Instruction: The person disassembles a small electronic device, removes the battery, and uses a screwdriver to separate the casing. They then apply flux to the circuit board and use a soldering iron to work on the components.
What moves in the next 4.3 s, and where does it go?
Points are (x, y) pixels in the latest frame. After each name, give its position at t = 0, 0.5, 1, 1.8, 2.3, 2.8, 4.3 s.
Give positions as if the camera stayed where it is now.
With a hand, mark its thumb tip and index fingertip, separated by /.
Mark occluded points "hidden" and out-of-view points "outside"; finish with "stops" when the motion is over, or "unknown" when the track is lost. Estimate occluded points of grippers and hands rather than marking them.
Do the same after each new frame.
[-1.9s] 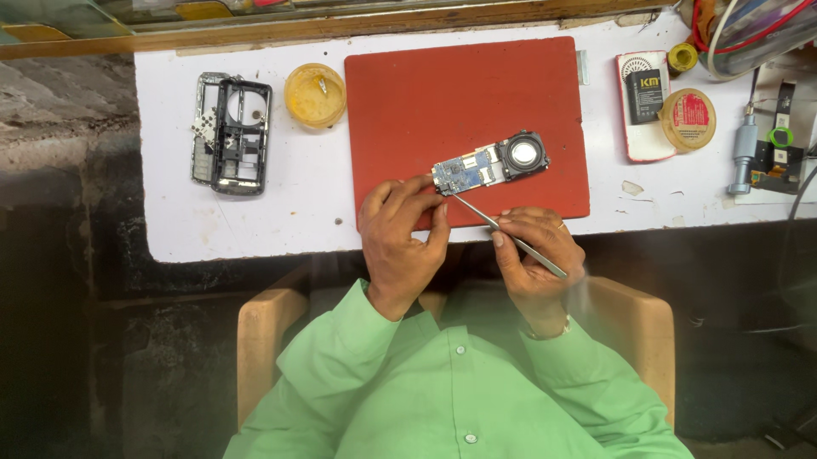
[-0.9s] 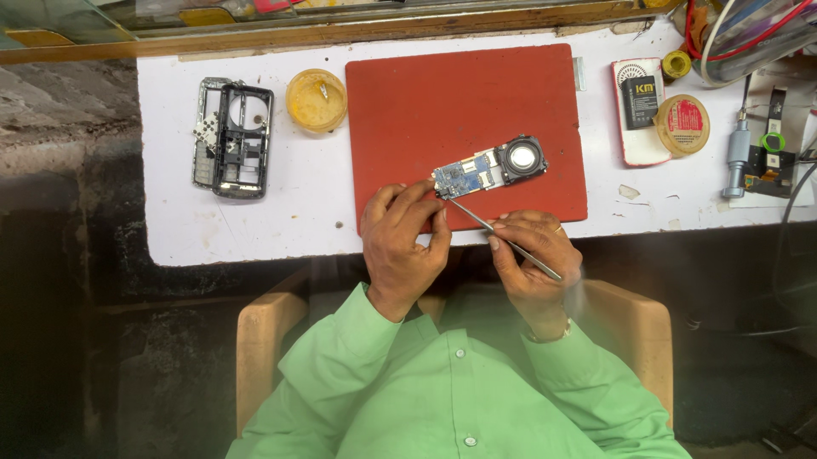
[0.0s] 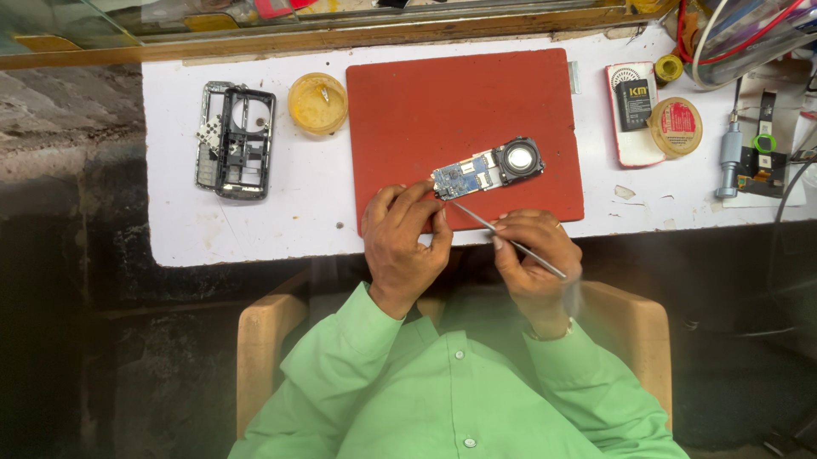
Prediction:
phone circuit board with round speaker: (488, 170) (488, 170) (488, 170) (469, 165) (456, 150) stops
metal tweezers: (508, 238) (621, 172) (607, 117) (593, 134) stops
left hand: (439, 211)/(437, 205) (436, 208)/(434, 202) (442, 199)/(438, 192) (417, 192)/(394, 154) (406, 181)/(387, 144) (400, 173)/(378, 141) (391, 160)/(376, 127)
right hand: (496, 236)/(501, 231) (623, 179)/(624, 161) (608, 143)/(606, 126) (460, 178)/(490, 133) (524, 140)/(551, 86) unknown

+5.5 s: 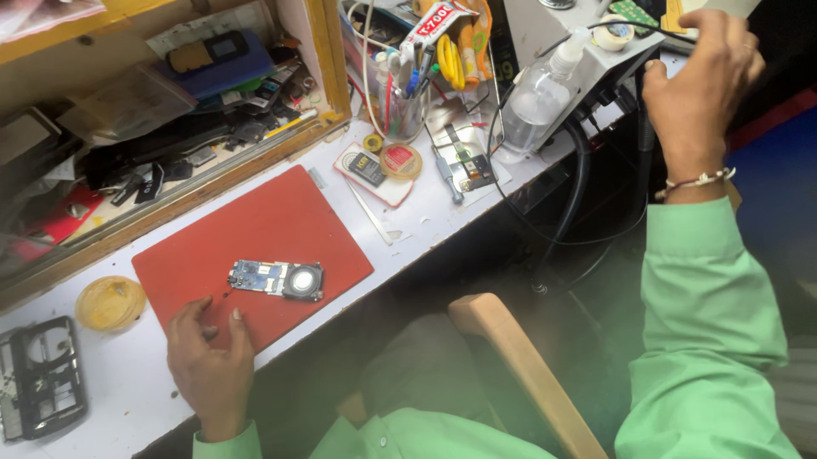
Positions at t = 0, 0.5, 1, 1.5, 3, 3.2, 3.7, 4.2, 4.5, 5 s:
black corded soldering iron: hidden hidden hidden hidden hidden (401, 318) (383, 331) (340, 317) (345, 319) (326, 330)
left hand: (237, 314)/(207, 299) (241, 310)/(213, 295) (242, 310)/(213, 295) (238, 311)/(211, 296) (347, 347)/(339, 317) (397, 352)/(392, 311) (393, 348)/(422, 347) (244, 306)/(226, 294) (246, 297)/(239, 294) (242, 312)/(237, 306)
right hand: (666, 72)/(686, 39) (645, 15)/(638, 12) (731, 27)/(726, 8) (742, 151)/(772, 119) (575, 280)/(574, 262) (459, 329)/(449, 310) (405, 382)/(397, 351) (382, 320)/(344, 303) (332, 322)/(330, 304) (300, 324)/(298, 307)

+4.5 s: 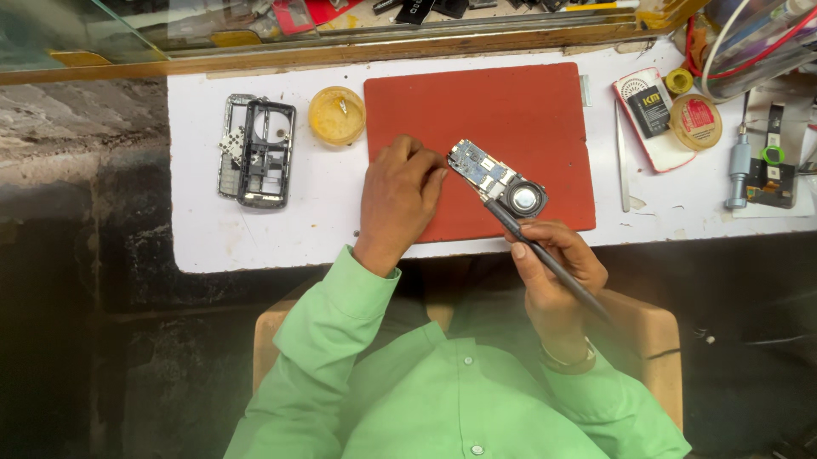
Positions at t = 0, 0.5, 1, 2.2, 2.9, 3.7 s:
black corded soldering iron: (536, 250) (521, 252) (519, 243) stops
right hand: (519, 244)/(529, 227) (495, 231)/(504, 215) (491, 222)/(499, 206) (487, 220)/(495, 203) stops

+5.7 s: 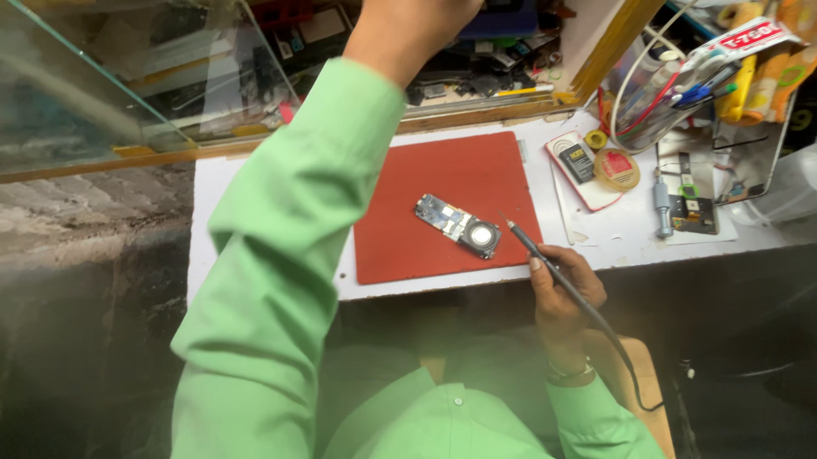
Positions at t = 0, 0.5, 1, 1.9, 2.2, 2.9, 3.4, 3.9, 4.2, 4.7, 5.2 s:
black corded soldering iron: (551, 269) (565, 275) (574, 282) (507, 231) (518, 256) (482, 294) (471, 299) stops
right hand: (537, 258)/(544, 246) (553, 268)/(558, 256) (568, 281)/(576, 267) (485, 230)/(491, 202) (501, 243)/(500, 225) (455, 276)/(455, 265) (448, 282)/(447, 271) stops

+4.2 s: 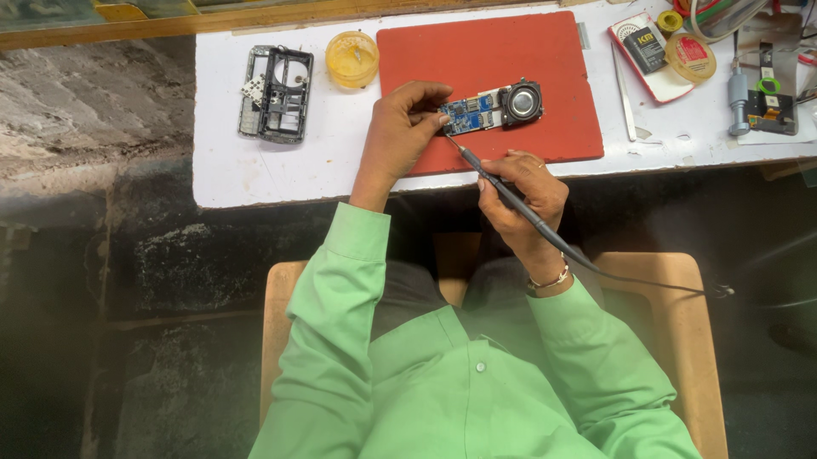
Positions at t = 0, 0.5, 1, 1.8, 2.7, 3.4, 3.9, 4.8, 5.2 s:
phone circuit board with round speaker: (492, 110) (491, 109) (491, 108) (490, 108) (490, 108) (489, 107) (488, 107) (508, 59) (500, 72)
black corded soldering iron: (511, 198) (513, 198) (512, 197) (513, 196) (512, 195) (513, 194) (601, 192) (557, 102) (544, 125)
right hand: (484, 180)/(486, 164) (488, 178)/(490, 163) (486, 177)/(489, 163) (487, 175)/(489, 160) (485, 175)/(489, 160) (485, 174)/(489, 158) (576, 167)/(576, 154) (511, 75)/(535, 64) (506, 91)/(526, 82)

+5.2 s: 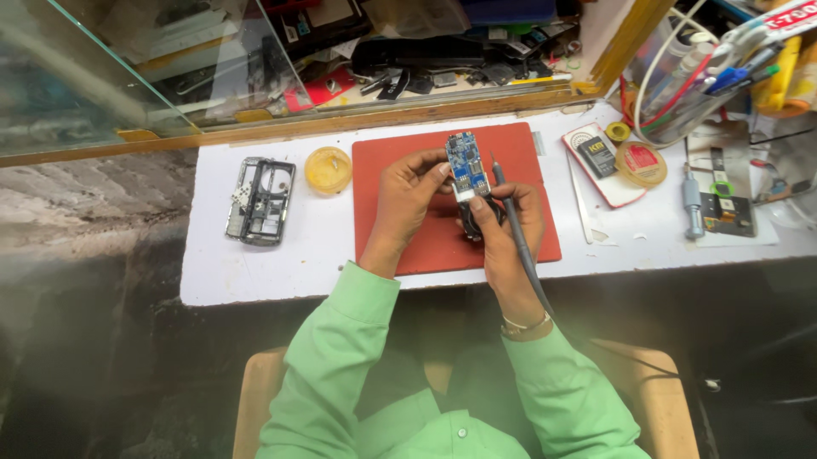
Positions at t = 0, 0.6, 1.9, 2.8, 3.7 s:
black corded soldering iron: (514, 229) (516, 234) (516, 228) (515, 229) (476, 227)
left hand: (445, 167)/(452, 153) (443, 173)/(449, 157) (445, 168)/(451, 154) (445, 168)/(450, 155) (436, 164)/(434, 156)
right hand: (477, 200)/(496, 190) (479, 208)/(494, 197) (478, 206)/(495, 195) (479, 207)/(496, 195) (454, 214)/(469, 200)

